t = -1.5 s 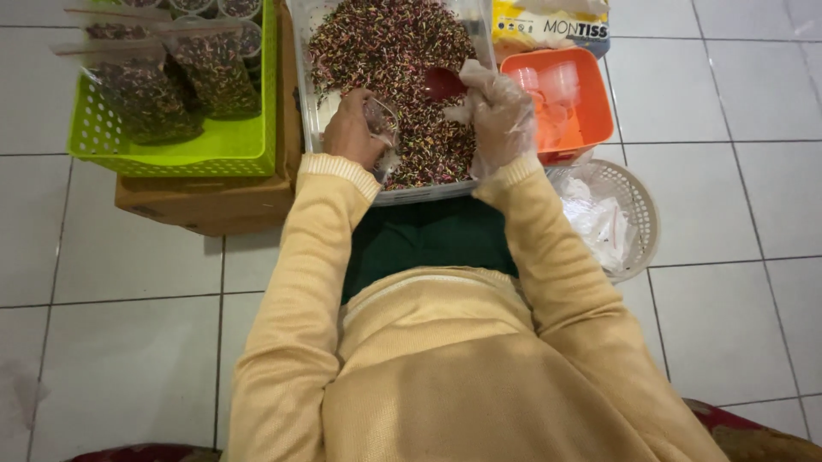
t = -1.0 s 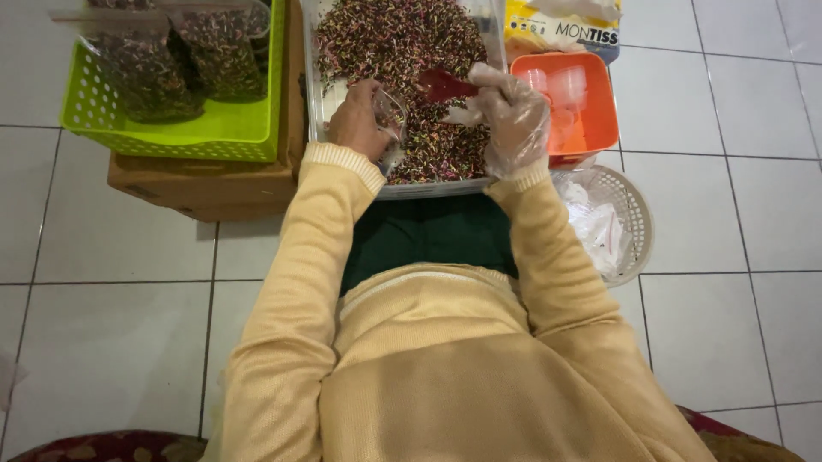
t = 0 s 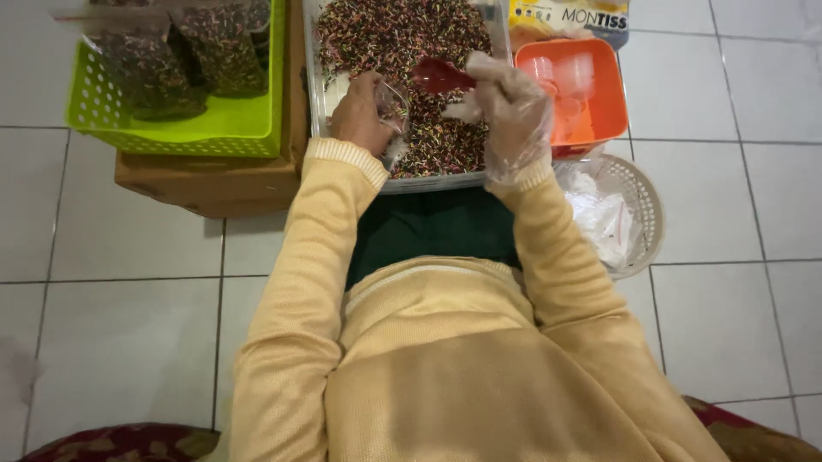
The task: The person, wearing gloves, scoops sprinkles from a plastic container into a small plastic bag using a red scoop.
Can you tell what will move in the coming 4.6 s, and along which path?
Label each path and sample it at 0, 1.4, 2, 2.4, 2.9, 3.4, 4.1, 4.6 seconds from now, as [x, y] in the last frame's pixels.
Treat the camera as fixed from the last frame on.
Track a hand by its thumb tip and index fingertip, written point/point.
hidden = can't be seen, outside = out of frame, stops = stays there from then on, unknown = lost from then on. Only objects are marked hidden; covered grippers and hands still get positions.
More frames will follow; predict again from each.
red plastic scoop: [441, 76] [465, 68] [449, 73] [454, 69] [433, 75] [457, 84] [457, 83] [436, 75]
right hand: [486, 68]/[471, 69] [483, 67]/[473, 62] [477, 70]/[460, 63] [484, 63]/[464, 66] [468, 84]/[453, 65] [483, 72]/[467, 87] [488, 78]/[472, 73] [482, 73]/[463, 71]

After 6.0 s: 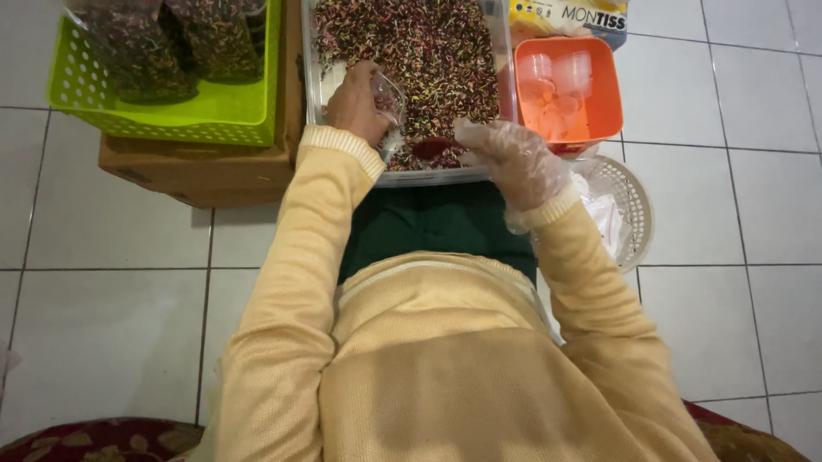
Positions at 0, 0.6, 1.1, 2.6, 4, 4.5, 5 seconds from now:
red plastic scoop: [438, 150] [476, 65] [459, 79] [458, 76] [445, 69] [453, 74] [451, 61]
right hand: [471, 149]/[457, 134] [507, 59]/[492, 56] [498, 77]/[488, 66] [480, 72]/[466, 70] [489, 71]/[475, 60] [492, 72]/[476, 67] [483, 61]/[472, 49]

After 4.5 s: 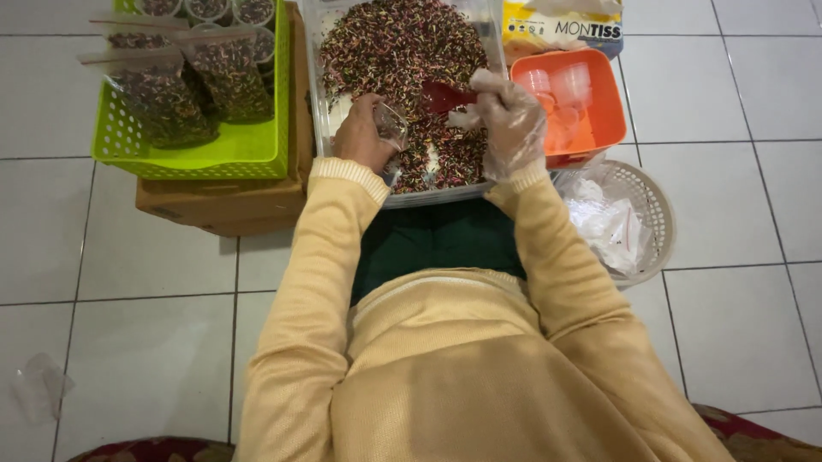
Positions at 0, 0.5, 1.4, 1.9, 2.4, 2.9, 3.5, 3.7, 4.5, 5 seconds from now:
red plastic scoop: [447, 98] [444, 86] [434, 130] [426, 155] [422, 98] [385, 114] [413, 152] [426, 91] [415, 104] [426, 71]
small clear plastic cup: [388, 124] [389, 123] [383, 106] [356, 81] [346, 70] [333, 72] [330, 75] [330, 79] [327, 73] [358, 82]
left hand: [404, 143]/[379, 101] [401, 143]/[377, 97] [397, 129]/[373, 80] [381, 97]/[349, 42] [374, 82]/[334, 24] [363, 85]/[319, 24] [357, 87]/[315, 26] [360, 88]/[316, 27] [358, 87]/[313, 25] [377, 98]/[351, 37]
right hand: [484, 93]/[468, 89] [475, 83]/[463, 73] [470, 114]/[458, 102] [466, 143]/[448, 116] [455, 79]/[447, 86] [409, 84]/[400, 127] [449, 124]/[438, 120] [462, 94]/[454, 87] [482, 199]/[469, 142] [469, 112]/[465, 100]

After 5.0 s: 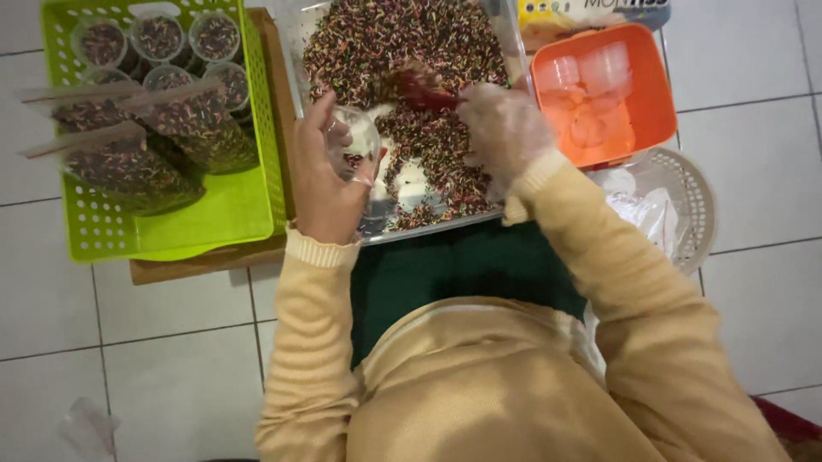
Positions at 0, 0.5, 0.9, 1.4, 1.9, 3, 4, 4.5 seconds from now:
red plastic scoop: [428, 94] [487, 115] [491, 99] [475, 99] [460, 103] [467, 107] [461, 108] [475, 94]
small clear plastic cup: [351, 142] [383, 128] [394, 118] [404, 127] stops
left hand: [374, 153]/[335, 95] [396, 149]/[367, 85] [414, 148]/[384, 89] [419, 154]/[395, 95] stops
right hand: [482, 138]/[476, 123] [511, 109]/[513, 96] [531, 101]/[524, 90] [503, 107]/[496, 98] [504, 110]/[493, 98] [497, 112]/[485, 104] [493, 115]/[481, 102] [495, 104]/[485, 95]

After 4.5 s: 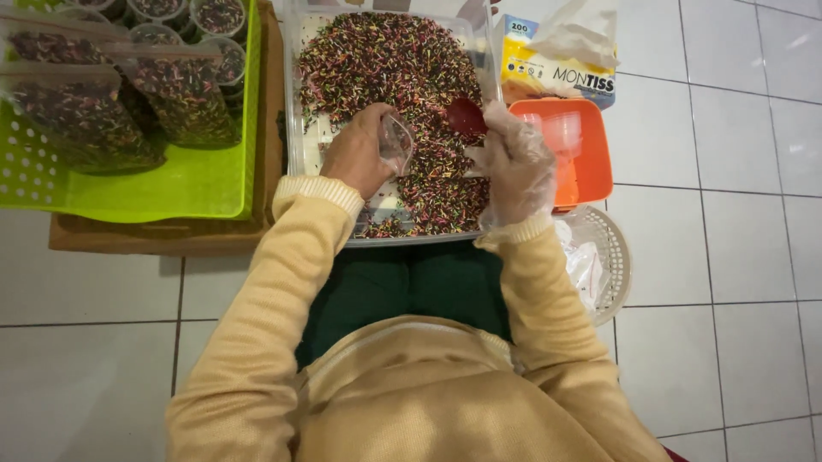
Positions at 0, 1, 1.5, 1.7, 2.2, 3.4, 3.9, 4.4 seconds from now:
red plastic scoop: [469, 118] [448, 118] [453, 125] [427, 128] [447, 124] [449, 130] [434, 118] [458, 118]
right hand: [484, 130]/[477, 121] [483, 133]/[474, 124] [492, 130]/[480, 122] [468, 137]/[457, 135] [490, 137]/[479, 126] [477, 134]/[466, 128] [476, 137]/[469, 128] [493, 122]/[478, 114]

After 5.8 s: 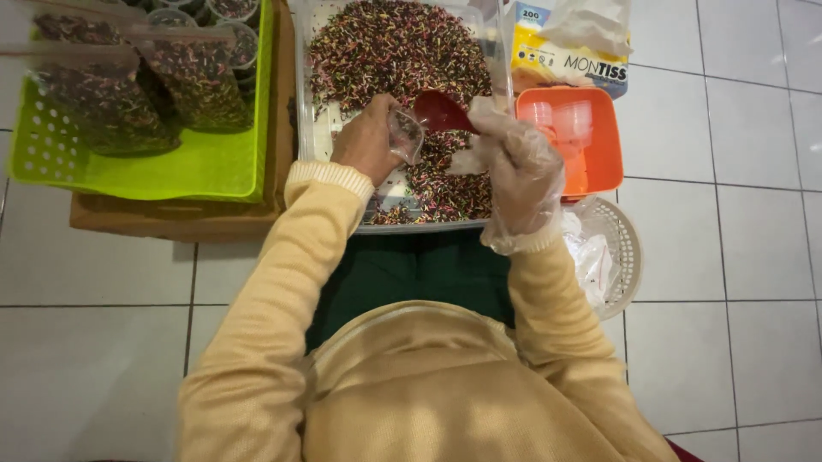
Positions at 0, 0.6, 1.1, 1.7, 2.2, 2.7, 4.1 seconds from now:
red plastic scoop: [443, 113] [462, 125] [462, 107] [464, 119] [472, 139] [461, 120] [450, 118]
right hand: [486, 130]/[477, 124] [493, 130]/[481, 119] [497, 125]/[485, 117] [501, 123]/[484, 119] [498, 137]/[484, 136] [512, 129]/[496, 120] [494, 129]/[483, 121]

